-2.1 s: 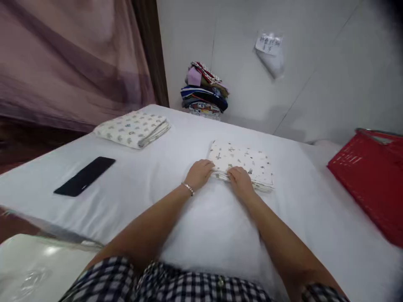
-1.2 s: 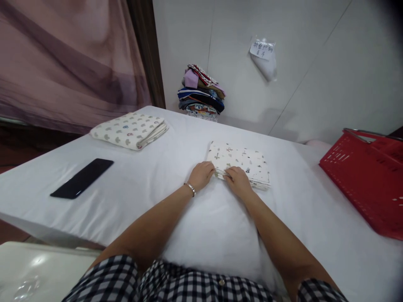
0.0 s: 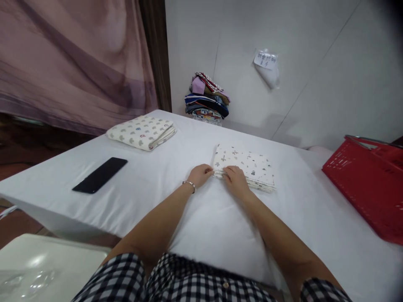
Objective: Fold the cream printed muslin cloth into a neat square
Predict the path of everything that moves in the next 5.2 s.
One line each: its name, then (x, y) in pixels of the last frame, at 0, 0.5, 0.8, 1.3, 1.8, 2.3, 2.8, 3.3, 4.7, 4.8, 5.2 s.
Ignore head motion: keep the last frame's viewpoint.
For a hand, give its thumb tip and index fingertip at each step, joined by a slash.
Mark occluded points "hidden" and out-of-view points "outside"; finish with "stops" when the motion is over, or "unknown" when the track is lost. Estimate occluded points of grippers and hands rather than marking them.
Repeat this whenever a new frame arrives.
right hand: (225, 175)/(222, 171) (221, 173)/(219, 171) (221, 174)/(219, 171) (219, 176)/(217, 171) (218, 172)/(216, 169) (223, 174)/(221, 174) (223, 175)/(219, 174) (217, 172)/(216, 171) (218, 173)/(216, 177) (218, 173)/(216, 177) (224, 179)/(217, 176)

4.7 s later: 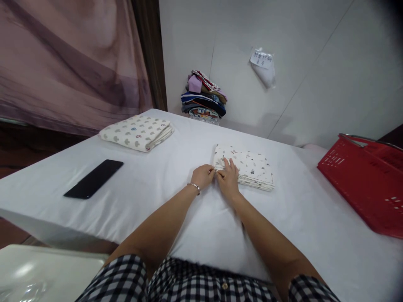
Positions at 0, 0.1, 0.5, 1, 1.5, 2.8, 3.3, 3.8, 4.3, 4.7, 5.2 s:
right hand: (218, 173)/(216, 178) (218, 173)/(216, 177) (225, 179)/(218, 177) (258, 187)/(255, 177) (279, 183)/(277, 180) (274, 178)/(279, 182) (271, 182)/(277, 186) unknown

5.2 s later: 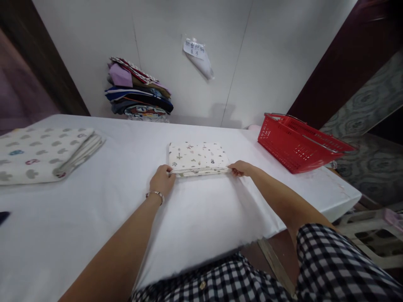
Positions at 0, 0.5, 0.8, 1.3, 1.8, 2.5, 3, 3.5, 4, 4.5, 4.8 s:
left hand: (173, 174)/(172, 172) (171, 174)/(170, 172) (171, 174)/(170, 172) (171, 174)/(170, 172) (171, 174)/(170, 172) (171, 174)/(170, 172) (171, 174)/(170, 172) (172, 174)/(171, 172) (169, 176)/(172, 171) (177, 173)/(184, 168) (178, 172)/(182, 173)

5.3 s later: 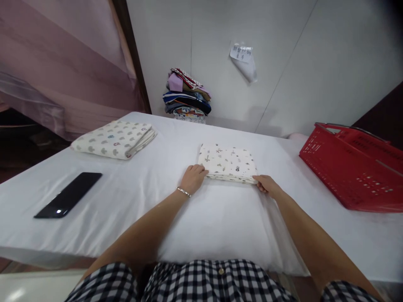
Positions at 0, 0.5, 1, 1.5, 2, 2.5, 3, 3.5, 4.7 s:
left hand: (202, 174)/(208, 173) (197, 174)/(201, 170) (194, 170)/(197, 169) (205, 152)/(200, 153) (203, 150)/(198, 149) (234, 169)/(231, 160) (252, 175)/(248, 166) (251, 165)/(247, 166) (250, 167)/(247, 169)
right hand: (253, 177)/(256, 182) (252, 177)/(257, 183) (252, 177)/(257, 184) (251, 177)/(256, 183) (251, 176)/(254, 181) (252, 175)/(255, 180) (253, 174)/(256, 180) (255, 167)/(254, 168) (255, 168)/(255, 168)

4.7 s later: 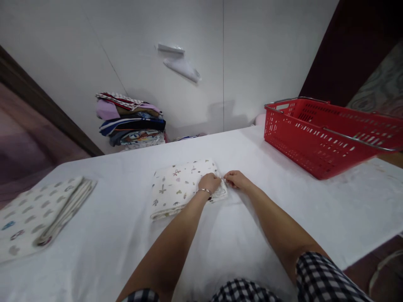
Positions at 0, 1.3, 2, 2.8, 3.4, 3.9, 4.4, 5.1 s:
left hand: (218, 180)/(217, 183) (216, 178)/(215, 183) (213, 176)/(213, 183) (215, 177)/(213, 182) (214, 172)/(214, 181) (184, 175)/(178, 170) (178, 173)/(173, 171) (213, 166)/(211, 169)

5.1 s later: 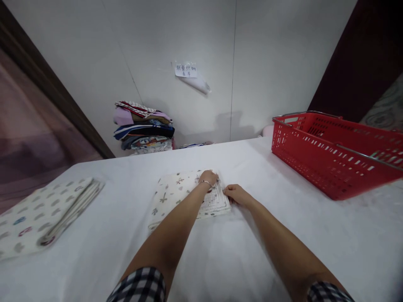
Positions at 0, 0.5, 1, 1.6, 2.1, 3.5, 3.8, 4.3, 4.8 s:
right hand: (223, 193)/(225, 196) (223, 192)/(225, 196) (223, 193)/(225, 196) (223, 193)/(225, 196) (223, 192)/(227, 196) (224, 195)/(225, 196) (224, 193)/(226, 197) (223, 193)/(226, 197) (196, 200)/(194, 187)

